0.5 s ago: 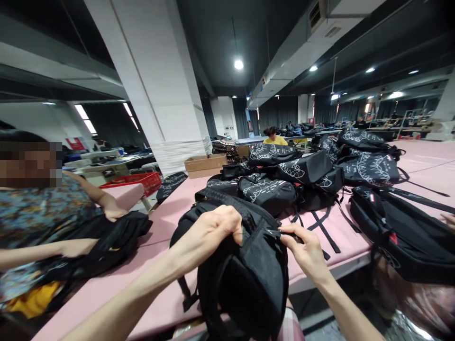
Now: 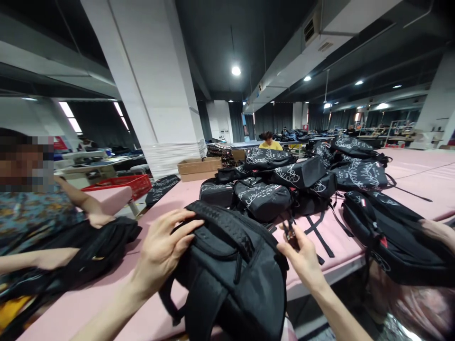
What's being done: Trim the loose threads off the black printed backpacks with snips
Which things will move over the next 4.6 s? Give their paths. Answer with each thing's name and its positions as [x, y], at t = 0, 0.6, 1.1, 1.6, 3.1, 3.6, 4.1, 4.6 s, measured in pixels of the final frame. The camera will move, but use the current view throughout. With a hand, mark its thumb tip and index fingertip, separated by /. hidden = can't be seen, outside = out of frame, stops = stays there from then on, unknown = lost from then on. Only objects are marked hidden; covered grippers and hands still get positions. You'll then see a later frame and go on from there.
black printed backpack: [231, 270] [232, 273] [229, 273] [215, 281] [213, 269] [213, 259] [214, 258] [210, 264]
small black thread snips: [291, 235] [291, 233] [260, 216] [244, 203] [255, 192] [253, 184] [287, 217] [270, 223]
left hand: [191, 233]/[202, 226] [196, 250]/[203, 234] [208, 251]/[217, 226] [227, 249]/[226, 235] [223, 192]/[214, 202] [231, 212]/[232, 222] [238, 197]/[224, 218] [168, 227]/[171, 240]
right hand: [278, 241]/[279, 235] [275, 231]/[274, 236] [250, 215]/[245, 217] [232, 208]/[228, 205] [250, 205]/[249, 209] [240, 197]/[246, 198] [264, 213]/[266, 226] [254, 226]/[264, 236]

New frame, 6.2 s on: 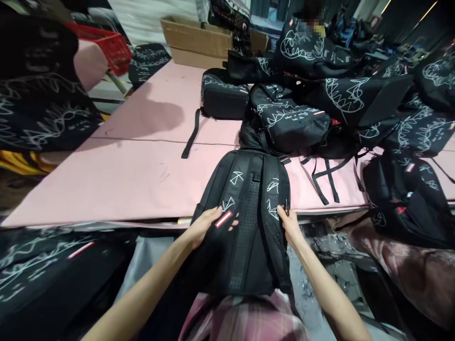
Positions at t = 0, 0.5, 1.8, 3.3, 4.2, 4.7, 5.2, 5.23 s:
black printed backpack: [245, 227] [230, 214] [238, 201] [233, 204] [235, 204] [233, 211] [228, 219] [228, 220]
small black thread snips: [287, 209] [286, 161] [292, 184] [258, 166] [257, 167] [257, 167] [298, 192] [296, 198]
left hand: [223, 209]/[231, 215] [201, 195]/[201, 199] [274, 150]/[266, 153] [267, 161]/[261, 161] stops
right hand: [276, 206]/[275, 211] [277, 160]/[278, 168] [285, 180]/[280, 184] [263, 161]/[261, 165] [267, 158]/[265, 164] [263, 165]/[258, 165] [289, 190]/[291, 198] [288, 195]/[290, 203]

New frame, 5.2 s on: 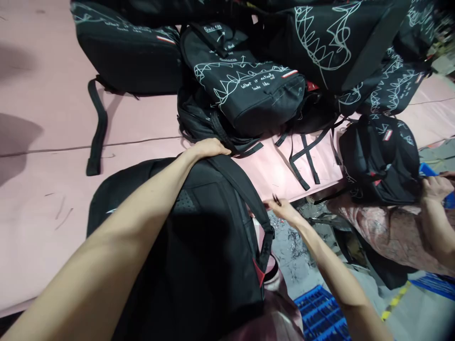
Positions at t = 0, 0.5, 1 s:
black printed backpack: [192, 251] [174, 297] [151, 336]
small black thread snips: [277, 201] [284, 229] [274, 256]
left hand: [231, 153]/[224, 157] [208, 146]/[209, 147] [248, 272]/[242, 267]
right hand: [266, 201]/[271, 208] [271, 236]/[275, 241] [255, 268]/[251, 263]

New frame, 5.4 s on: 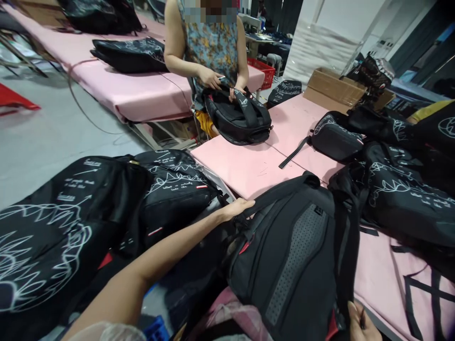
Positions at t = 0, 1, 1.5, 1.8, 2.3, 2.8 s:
black printed backpack: [295, 260] [298, 257] [288, 249] [285, 246] [302, 267] [305, 269]
small black thread snips: [360, 317] outside outside outside outside outside
left hand: [258, 201]/[254, 215] [221, 225]/[231, 223] unknown
right hand: [348, 304]/[346, 305] outside unknown

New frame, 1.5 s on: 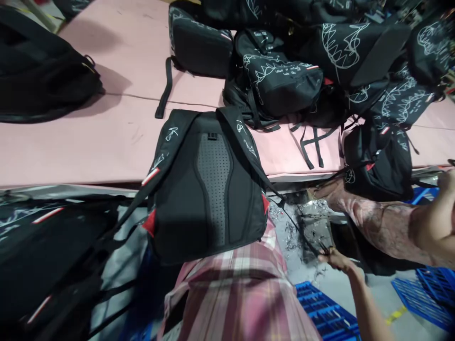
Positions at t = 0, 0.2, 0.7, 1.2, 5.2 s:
black printed backpack: [209, 184] [210, 184] [210, 187] [216, 187] [230, 170]
small black thread snips: [302, 235] [309, 246] [286, 230] [282, 227] hidden

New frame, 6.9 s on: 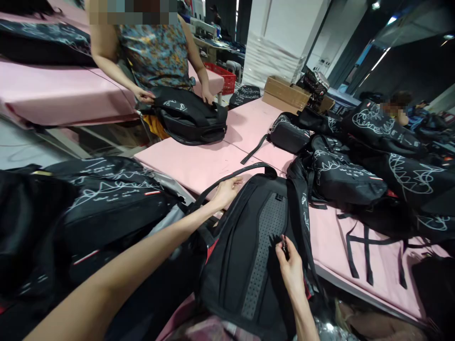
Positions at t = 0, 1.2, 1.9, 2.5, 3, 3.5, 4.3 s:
black printed backpack: [259, 251] [252, 253] [249, 253] [247, 253] [247, 251] [247, 250] [258, 250]
small black thread snips: [285, 247] [280, 225] [258, 220] [248, 222] [242, 221] [256, 221] [279, 215]
left hand: [238, 185]/[243, 180] [225, 214]/[237, 214] unknown
right hand: [279, 246]/[282, 235] [276, 227]/[282, 221] [254, 220]/[258, 216] [250, 220]/[252, 220] [244, 220]/[245, 224] [254, 221]/[256, 220] [272, 214]/[275, 210]

